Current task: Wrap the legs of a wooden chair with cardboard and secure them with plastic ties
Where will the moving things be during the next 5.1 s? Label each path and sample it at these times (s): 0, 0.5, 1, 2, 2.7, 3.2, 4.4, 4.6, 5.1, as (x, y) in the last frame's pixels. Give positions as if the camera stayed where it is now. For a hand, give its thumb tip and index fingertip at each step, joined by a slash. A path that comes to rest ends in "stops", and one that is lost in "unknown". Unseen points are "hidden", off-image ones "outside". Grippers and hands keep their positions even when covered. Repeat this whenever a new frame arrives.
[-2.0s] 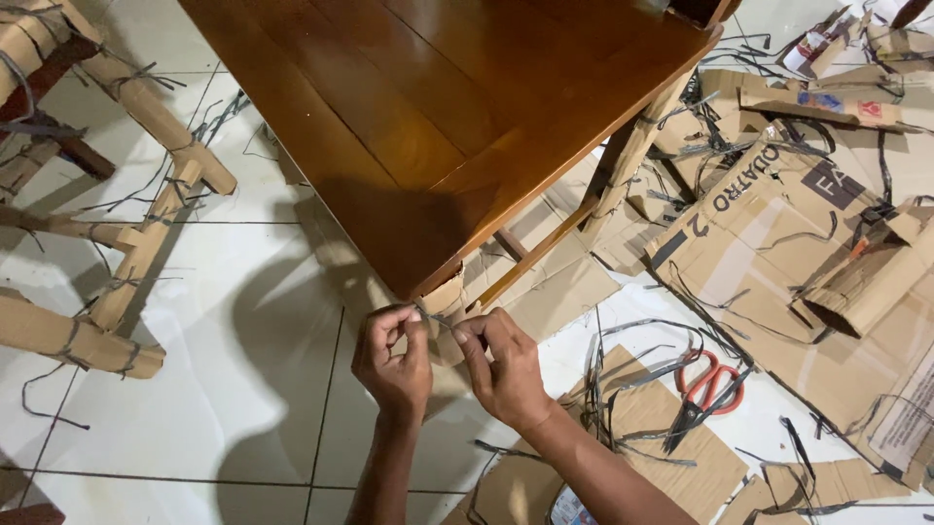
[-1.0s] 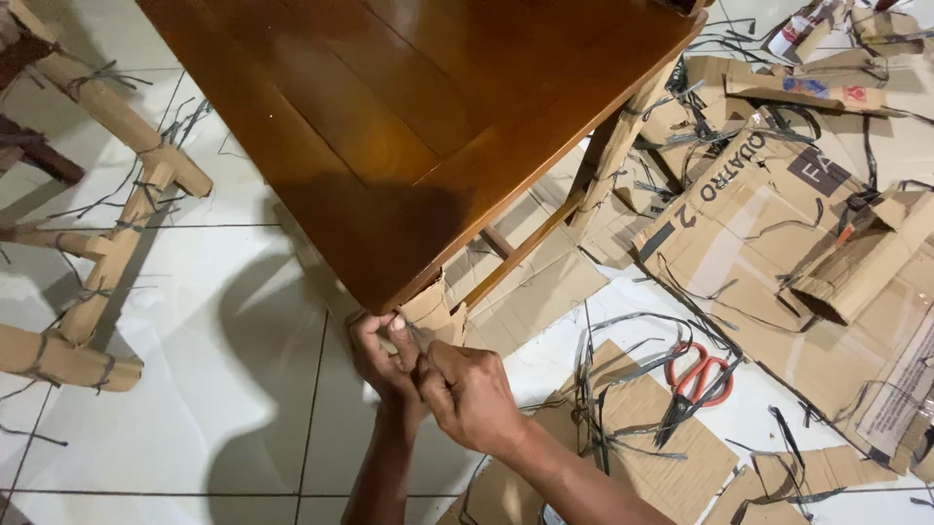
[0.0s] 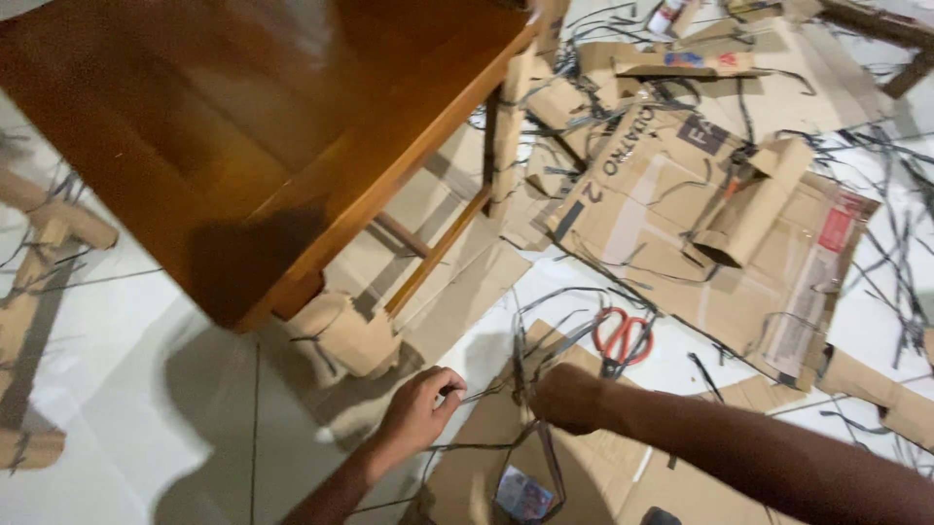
long gray plastic tie: (562, 292) (562, 292) (565, 296) (554, 323) (625, 287) (670, 318) (687, 350) (684, 351) (699, 346)
short dark plastic tie: hidden hidden hidden hidden hidden hidden (737, 436) (724, 433) (686, 408)
left hand: (460, 393)/(461, 394) (527, 368)/(529, 360) (542, 350)/(544, 343) (518, 334)/(514, 334) (502, 335)/(497, 334) (563, 353)/(563, 348) (673, 418)/(674, 413) (666, 413)/(668, 409) (678, 406)/(675, 408)
right hand: (556, 407)/(562, 409) (632, 359)/(628, 354) (617, 354)/(602, 343) (628, 313)/(628, 314) (809, 240)/(802, 251) (923, 305)/(887, 323) (788, 461)/(795, 445) (724, 457)/(718, 430) (691, 420)/(682, 417)

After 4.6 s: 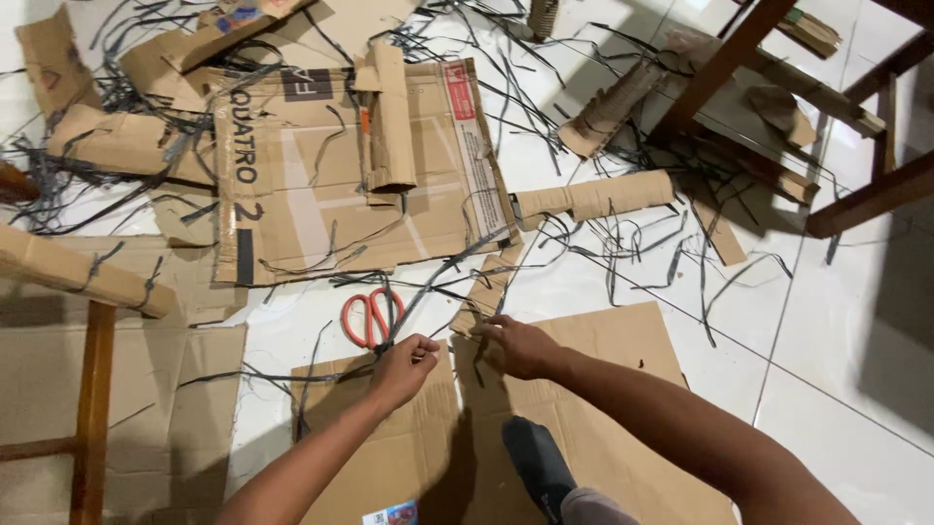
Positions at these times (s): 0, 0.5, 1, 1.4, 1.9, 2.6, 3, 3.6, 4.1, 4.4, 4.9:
short dark plastic tie: (482, 332) (432, 350) (392, 359) (378, 384) (433, 361) (371, 363) stops
thin black plastic tie: hidden hidden hidden hidden hidden (610, 271) (610, 271) (502, 273) (345, 328) (304, 400) (235, 444)
left hand: (435, 357)/(437, 350) (429, 353)/(432, 353) (384, 331)/(380, 340) (355, 349)/(358, 355) (403, 326)/(391, 302) (480, 341)/(486, 335) (512, 324)/(518, 323) (511, 271)/(513, 267) (331, 326)/(331, 330) (318, 429)/(314, 429) outside
right hand: (490, 353)/(478, 333) (436, 364)/(432, 363) (405, 380)/(411, 375) (410, 398)/(414, 402) (494, 375)/(495, 371) (609, 337)/(608, 319) (628, 327)/(618, 310) (528, 293)/(519, 286) (421, 339)/(412, 331) (286, 416)/(280, 412) (201, 484)/(221, 474)

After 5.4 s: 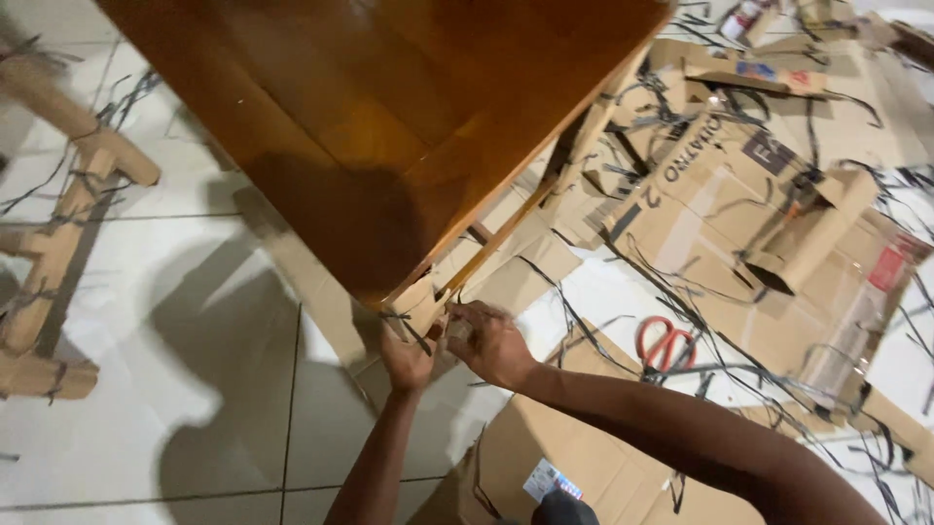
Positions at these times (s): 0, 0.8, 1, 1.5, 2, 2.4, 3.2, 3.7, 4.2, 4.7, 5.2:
thin black plastic tie: (454, 309) (434, 316) hidden hidden hidden hidden hidden (372, 352) (435, 303) (428, 270) (427, 273)
left hand: (438, 307)/(405, 296) (387, 305)/(405, 295) (392, 300)/(417, 292) (426, 346)/(397, 318) (366, 325)/(381, 316) (379, 291)/(395, 291) (373, 287)/(382, 282) (369, 372)/(366, 356) (373, 348)/(374, 342) (379, 309)/(371, 303) (373, 314)/(363, 305)
right hand: (447, 338)/(452, 317) (408, 341)/(422, 309) (409, 336)/(426, 321) (421, 342)/(429, 291) (410, 341)/(423, 325) (397, 315)/(424, 313) (400, 348)/(421, 293) (432, 333)/(436, 299) (432, 297)/(440, 295) (432, 276)/(426, 273) (431, 286)/(437, 283)

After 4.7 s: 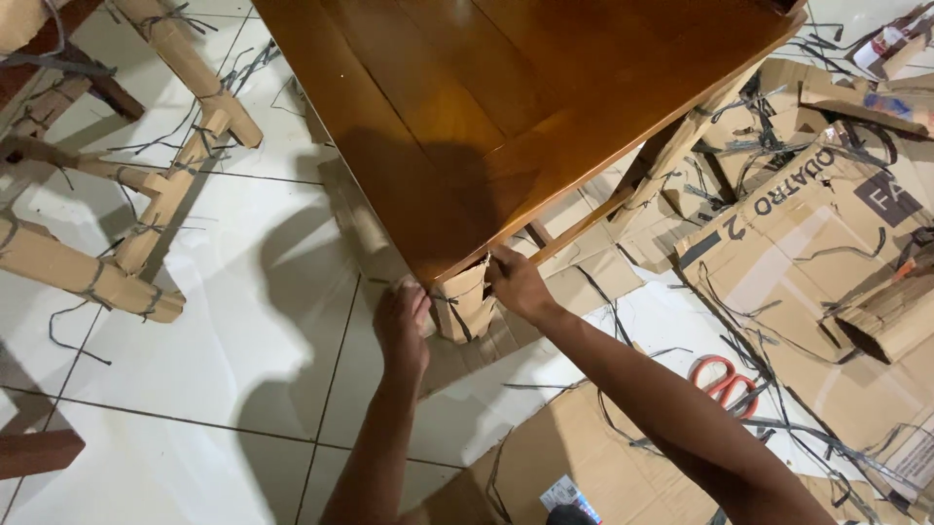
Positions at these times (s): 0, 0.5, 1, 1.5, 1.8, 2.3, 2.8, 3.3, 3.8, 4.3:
thin black plastic tie: (483, 262) (482, 266) (485, 293) (470, 338) (475, 335) (500, 281) (497, 280) (475, 331) (488, 315) (478, 333)
left hand: (430, 291)/(424, 284) (424, 295)/(416, 285) (398, 307)/(399, 305) (441, 338)/(436, 340) (454, 339)/(450, 339) (426, 313)/(425, 312) (415, 310)/(412, 311) (462, 329)/(463, 332) (434, 335)/(436, 335) (461, 334)/(461, 337)
right hand: (486, 269)/(481, 266) (483, 279)/(490, 277) (491, 315)/(484, 313) (475, 335)/(478, 344) (484, 337)/(482, 344) (508, 292)/(502, 294) (508, 282)/(498, 280) (488, 327)/(479, 324) (498, 308)/(491, 297) (493, 333)/(479, 328)

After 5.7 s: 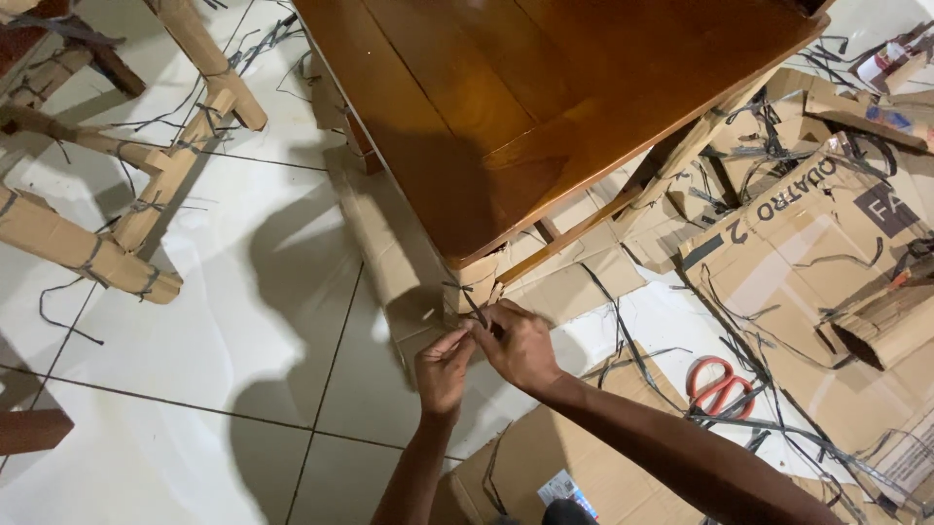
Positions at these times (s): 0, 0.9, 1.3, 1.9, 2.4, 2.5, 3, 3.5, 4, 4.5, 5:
thin black plastic tie: (473, 327) (472, 327) (510, 316) (501, 291) (494, 294) (493, 295) (510, 293) (567, 311) (722, 377) hidden hidden
torn cardboard sleeve: (474, 286) (474, 286) (474, 286) (474, 295) (465, 299) (464, 298) (470, 304) (504, 301) (506, 291) (453, 276) hidden
left hand: (481, 339)/(476, 324) (468, 334)/(470, 325) (489, 356)/(497, 352) (494, 325)/(484, 299) (498, 325)/(470, 300) (502, 325)/(469, 303) (451, 296)/(488, 301) (526, 337)/(501, 297) (526, 335)/(522, 294) (488, 308)/(469, 272) (647, 405)/(645, 358)
right hand: (469, 324)/(482, 332) (470, 330)/(479, 336) (495, 324)/(500, 341) (488, 320)/(481, 317) (481, 310)/(477, 310) (485, 305)/(482, 309) (499, 306)/(494, 327) (587, 340)/(576, 322) (736, 418)/(744, 412) (806, 476)/(792, 483) outside

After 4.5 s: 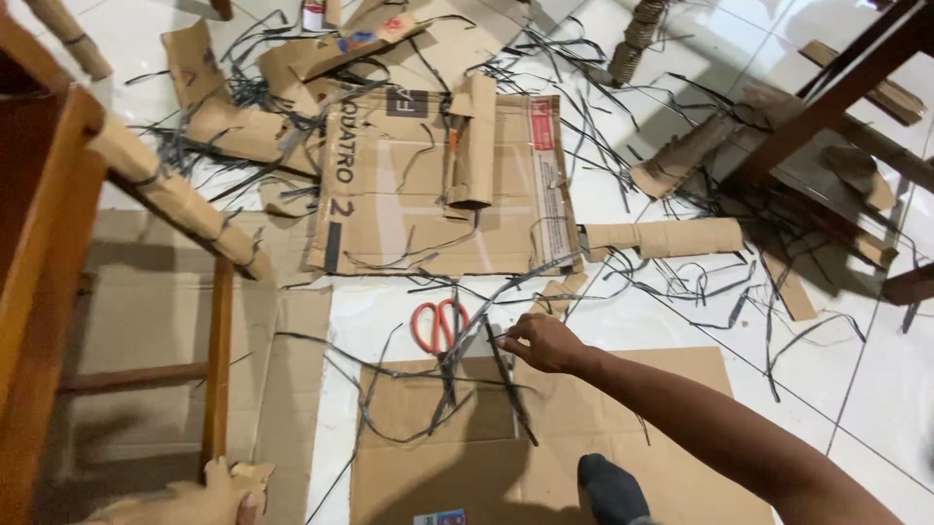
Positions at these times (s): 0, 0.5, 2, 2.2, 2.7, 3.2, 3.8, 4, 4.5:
thin black plastic tie: hidden hidden (568, 173) (570, 179) (494, 279) (367, 425) (287, 447) (250, 455) hidden
torn cardboard sleeve: (182, 502) hidden hidden hidden hidden (161, 502) (222, 475) (221, 484) (220, 506)
flat cardboard printed QUATRO 2: (441, 184) (441, 184) (395, 168) (395, 173) (408, 189) stops
left hand: (254, 473)/(203, 472) (390, 422)/(348, 400) (538, 252)/(510, 220) (532, 249)/(508, 222) (475, 274)/(472, 286) (334, 453)/(339, 448) (269, 478)/(231, 483) (269, 478)/(237, 477) (263, 471)/(222, 503)
right hand: (500, 342)/(509, 345) (588, 302)/(586, 302) (552, 212)/(552, 201) (561, 213)/(552, 207) (512, 300)/(505, 291) (391, 399)/(402, 403) (305, 445)/(299, 434) (274, 466)/(275, 457) (236, 501)/(248, 494)

